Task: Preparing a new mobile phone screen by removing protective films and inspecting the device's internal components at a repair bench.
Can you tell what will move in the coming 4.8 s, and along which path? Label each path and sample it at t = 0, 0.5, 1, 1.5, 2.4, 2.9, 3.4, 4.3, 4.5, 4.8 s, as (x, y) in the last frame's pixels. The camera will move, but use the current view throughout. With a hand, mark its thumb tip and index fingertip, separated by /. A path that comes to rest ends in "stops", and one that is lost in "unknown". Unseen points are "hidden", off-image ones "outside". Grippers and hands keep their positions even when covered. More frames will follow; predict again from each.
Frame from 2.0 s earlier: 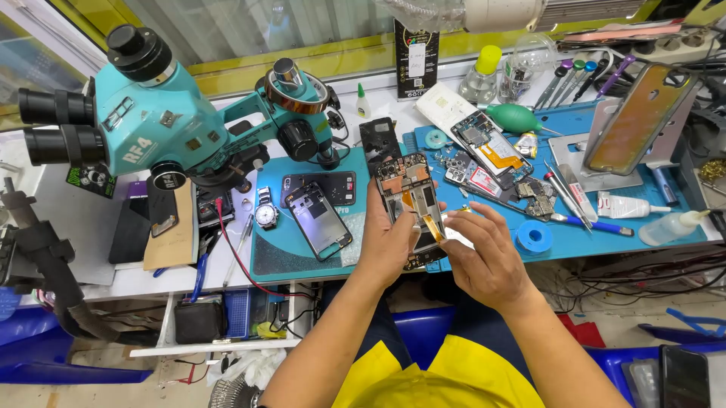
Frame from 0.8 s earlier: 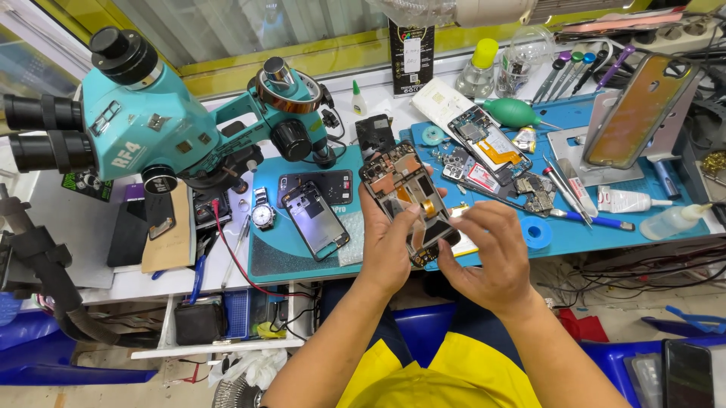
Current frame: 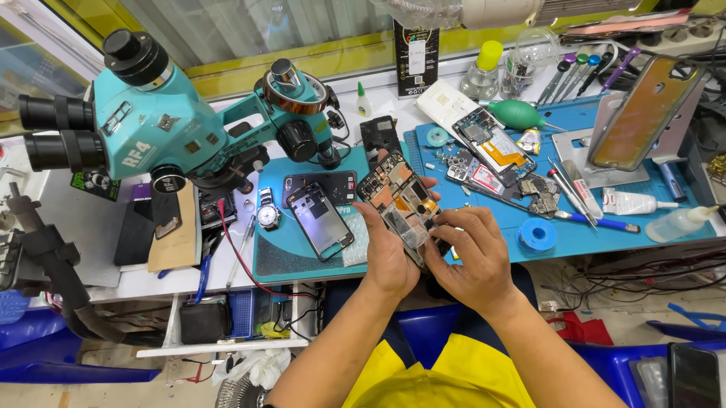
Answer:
black-screen phone with exposed internals: (406, 210) (401, 212) (392, 202) (400, 212) (425, 207) (412, 202) (383, 204) (387, 201) stops
left hand: (342, 206)/(422, 178) (338, 221)/(426, 189) (401, 205)/(407, 178) (408, 221)/(402, 170) (396, 229)/(395, 217) (375, 201)/(393, 203) (423, 220)/(361, 165) (411, 206)/(382, 181) stops
right hand: (428, 231)/(428, 230) (428, 235)/(419, 238) (408, 263)/(406, 247) (437, 232)/(426, 235) (446, 202)/(443, 195) (450, 220)/(457, 207) (434, 225)/(431, 210) (418, 203)/(408, 184) stops

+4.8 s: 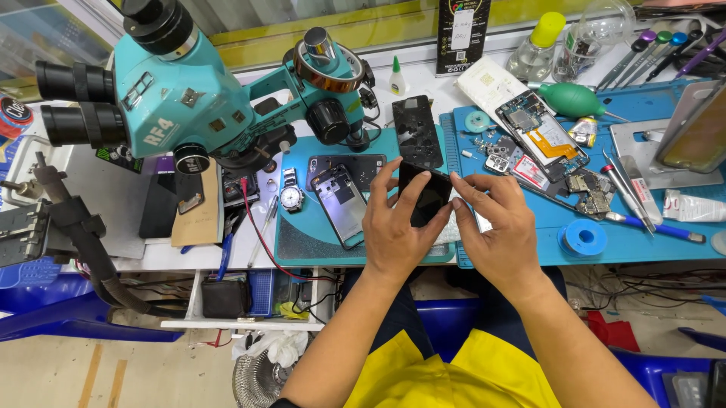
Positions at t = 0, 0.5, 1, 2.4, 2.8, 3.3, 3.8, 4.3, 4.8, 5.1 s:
black-screen phone with exposed internals: (425, 195) (421, 196) (411, 204) (420, 197) (421, 196) (423, 198) (428, 201) (412, 195) (452, 212) (452, 198)
left hand: (448, 202)/(425, 174) (445, 204)/(427, 178) (432, 211)/(411, 186) (426, 183)/(392, 160) (426, 184)/(395, 160) (429, 186)/(399, 165) (431, 192)/(408, 170) (391, 181)/(360, 164) (412, 204)/(399, 146) (432, 240)/(401, 117)
right hand: (459, 197)/(451, 176) (452, 202)/(443, 180) (437, 212)/(428, 183) (412, 258)/(412, 257) (413, 259)/(413, 256) (415, 261)/(415, 260) (415, 269)/(417, 264) (490, 238)/(508, 214) (510, 217)/(454, 215) (449, 263)/(468, 223)

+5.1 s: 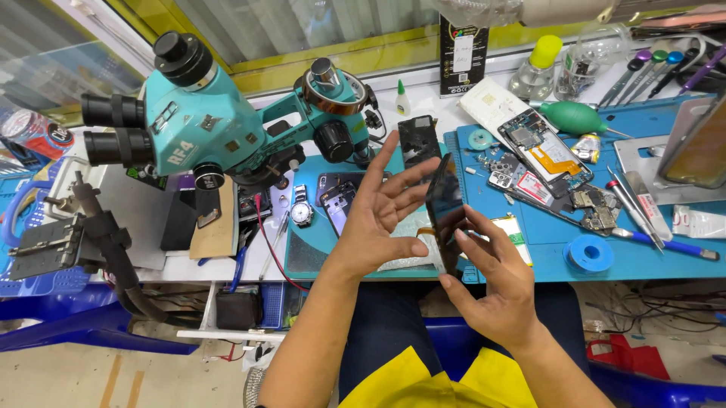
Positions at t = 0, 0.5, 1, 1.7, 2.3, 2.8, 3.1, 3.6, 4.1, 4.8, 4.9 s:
black-screen phone with exposed internals: (446, 212) (415, 234) (436, 268) (436, 266) (434, 256) (441, 213) (433, 195) (426, 208) (432, 221) (436, 212) (432, 207)
left hand: (422, 250)/(396, 137) (395, 240)/(432, 166) (424, 269)/(462, 229) (437, 263)/(469, 215) (417, 259)/(456, 204) (417, 242)/(418, 153) (428, 225)/(413, 190) (413, 212)/(416, 185) (425, 219)/(432, 212) (441, 209)/(414, 183) (450, 204)/(416, 177)
right hand: (445, 275)/(460, 235) (449, 263)/(457, 242) (466, 229)/(489, 235) (485, 223)/(487, 239) (483, 223)/(490, 227) (442, 265)/(482, 202) (463, 230)/(459, 213) (486, 246)/(503, 233) (481, 230)/(483, 226) (436, 211)/(430, 208) (437, 211)/(426, 203)

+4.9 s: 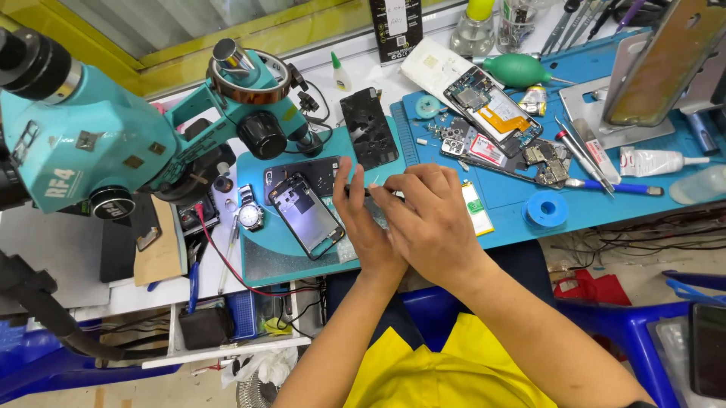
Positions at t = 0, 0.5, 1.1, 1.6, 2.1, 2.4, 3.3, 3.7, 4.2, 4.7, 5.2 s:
black-screen phone with exposed internals: (378, 194) (390, 177) (398, 175) (401, 176) (402, 198) (400, 202) (395, 203) (398, 200) (399, 200) (401, 194) (432, 216)
left hand: (399, 186)/(356, 164) (422, 168)/(369, 151) (425, 168)/(380, 154) (428, 169)/(384, 158) (411, 208)/(410, 190) (406, 223)/(399, 190) (392, 241)/(404, 169) (395, 240)/(407, 169) (398, 238)/(409, 167) (429, 253)/(417, 206) (448, 304)/(468, 301)
right hand: (382, 199)/(370, 191) (425, 174)/(425, 166) (421, 184)/(406, 180) (413, 192)/(407, 178) (418, 185)/(415, 152) (409, 198)/(407, 162) (399, 205)/(397, 156) (401, 203)/(398, 157) (400, 202)/(399, 157) (443, 211)/(415, 207) (442, 230)/(421, 203)

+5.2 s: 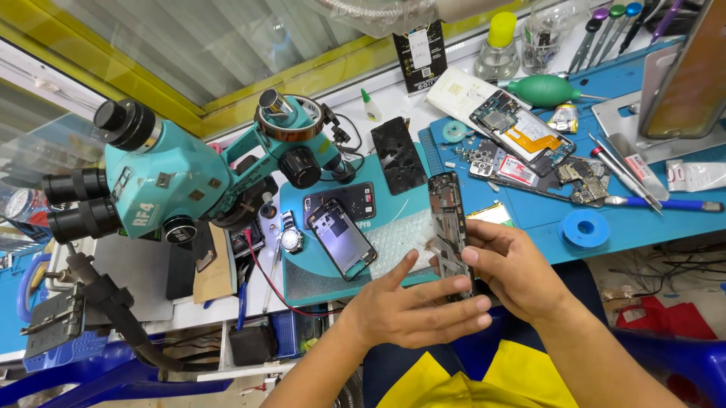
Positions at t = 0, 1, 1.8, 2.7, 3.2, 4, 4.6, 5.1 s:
black-screen phone with exposed internals: (450, 236) (416, 266) (432, 267) (433, 266) (428, 266) (428, 265) (416, 217) (411, 205)
left hand: (470, 321)/(486, 317) (382, 296)/(432, 216) (408, 276)/(450, 214) (422, 288)/(446, 215) (442, 278)/(447, 228) (447, 276)/(450, 230) (351, 175)/(406, 169) (391, 205)/(399, 158)
right hand: (462, 249)/(442, 223) (450, 248)/(448, 231) (449, 234)/(441, 235) (448, 237)/(437, 233) (445, 245)/(437, 242) (445, 246)/(439, 245) (462, 263)/(463, 247) (466, 247)/(463, 236)

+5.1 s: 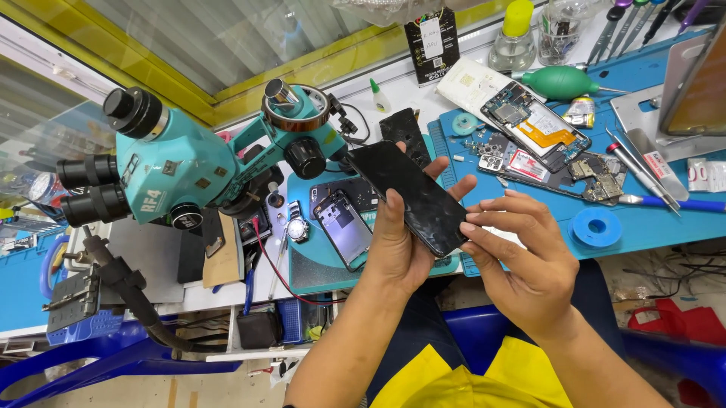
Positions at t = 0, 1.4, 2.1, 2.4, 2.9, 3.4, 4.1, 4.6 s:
black-screen phone with exposed internals: (411, 198) (421, 217) (440, 205) (453, 223) (447, 217) (443, 213) (391, 225) (404, 216)
left hand: (390, 198)/(402, 149) (433, 288)/(437, 174) (428, 232)/(442, 208) (451, 234)/(455, 195) (454, 229)/(425, 183) (445, 228)/(467, 205) (406, 218)/(358, 197) (419, 217)/(389, 196)
right hand: (465, 242)/(462, 231) (436, 282)/(470, 209) (462, 232)/(502, 225) (457, 245)/(469, 224) (482, 239)/(502, 207) (460, 242)/(490, 201) (417, 257)/(431, 237) (428, 238)/(426, 223)

